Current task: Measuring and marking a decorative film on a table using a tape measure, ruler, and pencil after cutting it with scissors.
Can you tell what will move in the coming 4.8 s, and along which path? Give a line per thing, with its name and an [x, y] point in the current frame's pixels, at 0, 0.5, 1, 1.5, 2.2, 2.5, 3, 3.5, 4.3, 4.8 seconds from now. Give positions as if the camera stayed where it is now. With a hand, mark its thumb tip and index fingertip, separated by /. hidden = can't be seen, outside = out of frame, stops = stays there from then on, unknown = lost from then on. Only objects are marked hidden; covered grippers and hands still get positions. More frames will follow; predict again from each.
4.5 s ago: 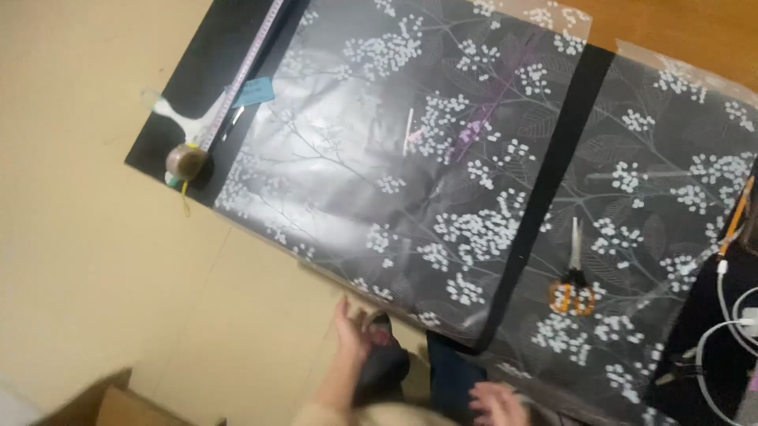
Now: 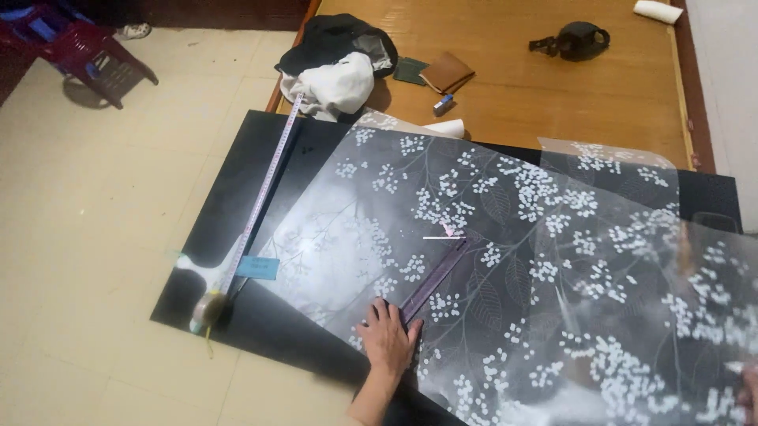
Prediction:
translucent floral film sheet: [521, 284] [523, 275] [496, 274] [483, 277] [407, 248] stops
blue and white paper card: [257, 267] [257, 267] [257, 267] [257, 267] [257, 267] [135, 304] [114, 283] [183, 287] [168, 310] [162, 312]
black pen: [240, 288] [240, 288] [240, 288] [240, 288] [235, 294] [232, 297] [228, 301] [251, 310] [206, 295] [194, 301]
left hand: [421, 319]/[390, 315] [425, 329]/[406, 322] [411, 343]/[404, 328] [317, 338]/[303, 305] [250, 337]/[242, 316] [244, 337]/[244, 324] [233, 316]/[238, 317] [258, 320]/[270, 316] [250, 310]/[251, 312] [240, 313]/[239, 318]

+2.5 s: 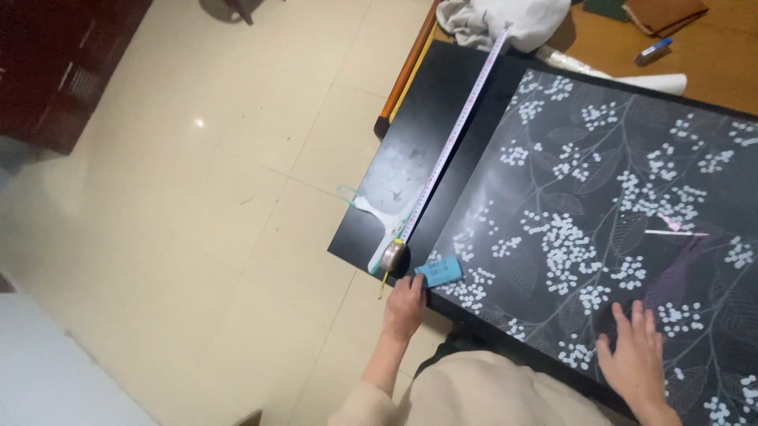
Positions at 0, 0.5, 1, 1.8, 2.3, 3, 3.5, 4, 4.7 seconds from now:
tape measure: [394, 256] [394, 256] [394, 256] [394, 256] [394, 256] [394, 256] [394, 256] [419, 268] [420, 286]
blue and white paper card: [439, 272] [434, 248] [496, 266] [496, 291] [478, 287] [419, 175] [406, 165] stops
black pen: [431, 272] [430, 258] [478, 280] [462, 264] [445, 265] [411, 161] [401, 158] stops
left hand: [420, 289]/[420, 277] [422, 271]/[427, 272] [466, 286]/[480, 285] [489, 283]/[486, 284] [471, 282]/[465, 285] [414, 171]/[412, 169] [406, 198]/[400, 193] [415, 266]/[387, 241] [426, 290]/[421, 265]
right hand: [603, 335]/[618, 305] [597, 335]/[615, 307] [498, 279]/[488, 283] [503, 313]/[509, 289] [507, 320]/[507, 295] unknown

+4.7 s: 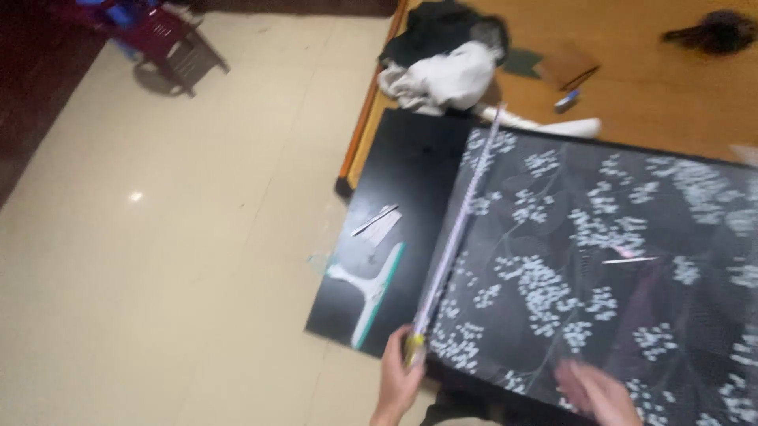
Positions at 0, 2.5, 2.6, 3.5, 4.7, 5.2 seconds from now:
tape measure: [413, 349] outside outside outside [439, 396] [407, 333]
left hand: [423, 355]/[411, 327] outside outside outside [452, 423]/[453, 385] [414, 351]/[416, 333]

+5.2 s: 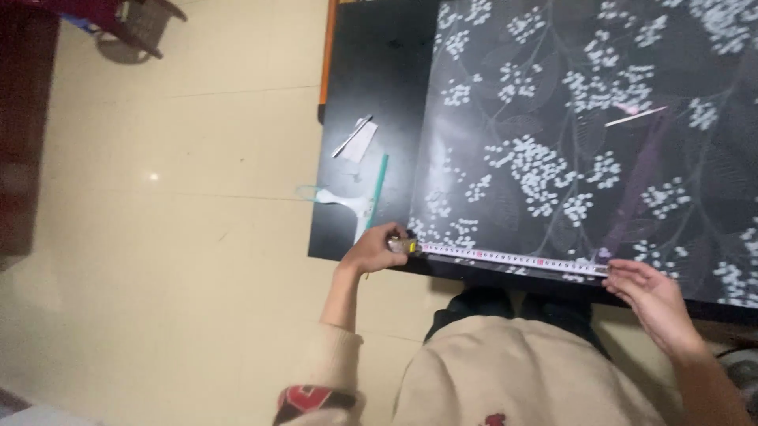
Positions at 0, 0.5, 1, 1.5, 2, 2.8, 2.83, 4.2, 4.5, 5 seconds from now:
tape measure: [403, 246] [391, 249] [392, 249] [393, 249] [392, 253] [389, 254] [389, 255] [401, 251] stops
left hand: [403, 259]/[404, 243] [395, 262]/[395, 243] [399, 264]/[399, 242] [385, 261]/[394, 242] [383, 263]/[394, 247] [378, 264]/[387, 244] [378, 264]/[387, 244] [535, 312]/[543, 280] [559, 309]/[564, 279] [552, 305]/[563, 275]
right hand: [612, 280]/[609, 266] [585, 278]/[585, 269] [586, 287]/[584, 273] [589, 289]/[582, 277] [587, 291]/[581, 278] [585, 291]/[579, 283] [585, 291]/[579, 283] [593, 291]/[589, 278] [610, 280]/[605, 262] [611, 276]/[623, 250]

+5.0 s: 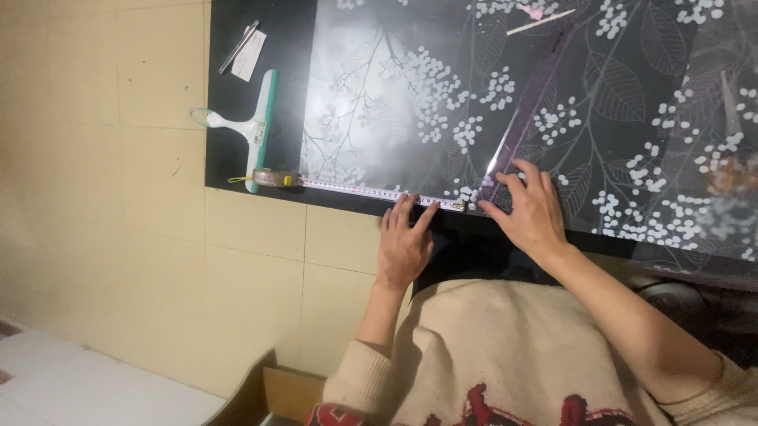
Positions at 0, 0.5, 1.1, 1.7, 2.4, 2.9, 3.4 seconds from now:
purple transparent ruler: [525, 112] [498, 119] stops

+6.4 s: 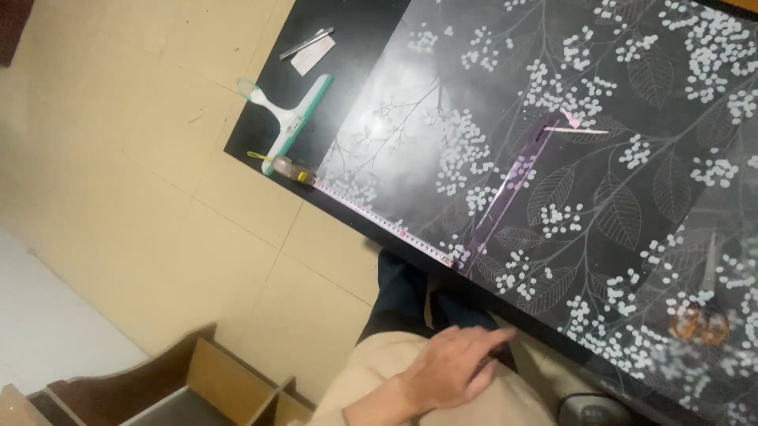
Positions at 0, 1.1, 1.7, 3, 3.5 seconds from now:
orange pencil: hidden [383, 264] [388, 263] [312, 150] [279, 175]
left hand: [489, 362]/[510, 335] [391, 275]/[397, 252] [395, 271]/[400, 249] [300, 192]/[320, 175] [293, 196]/[292, 181]

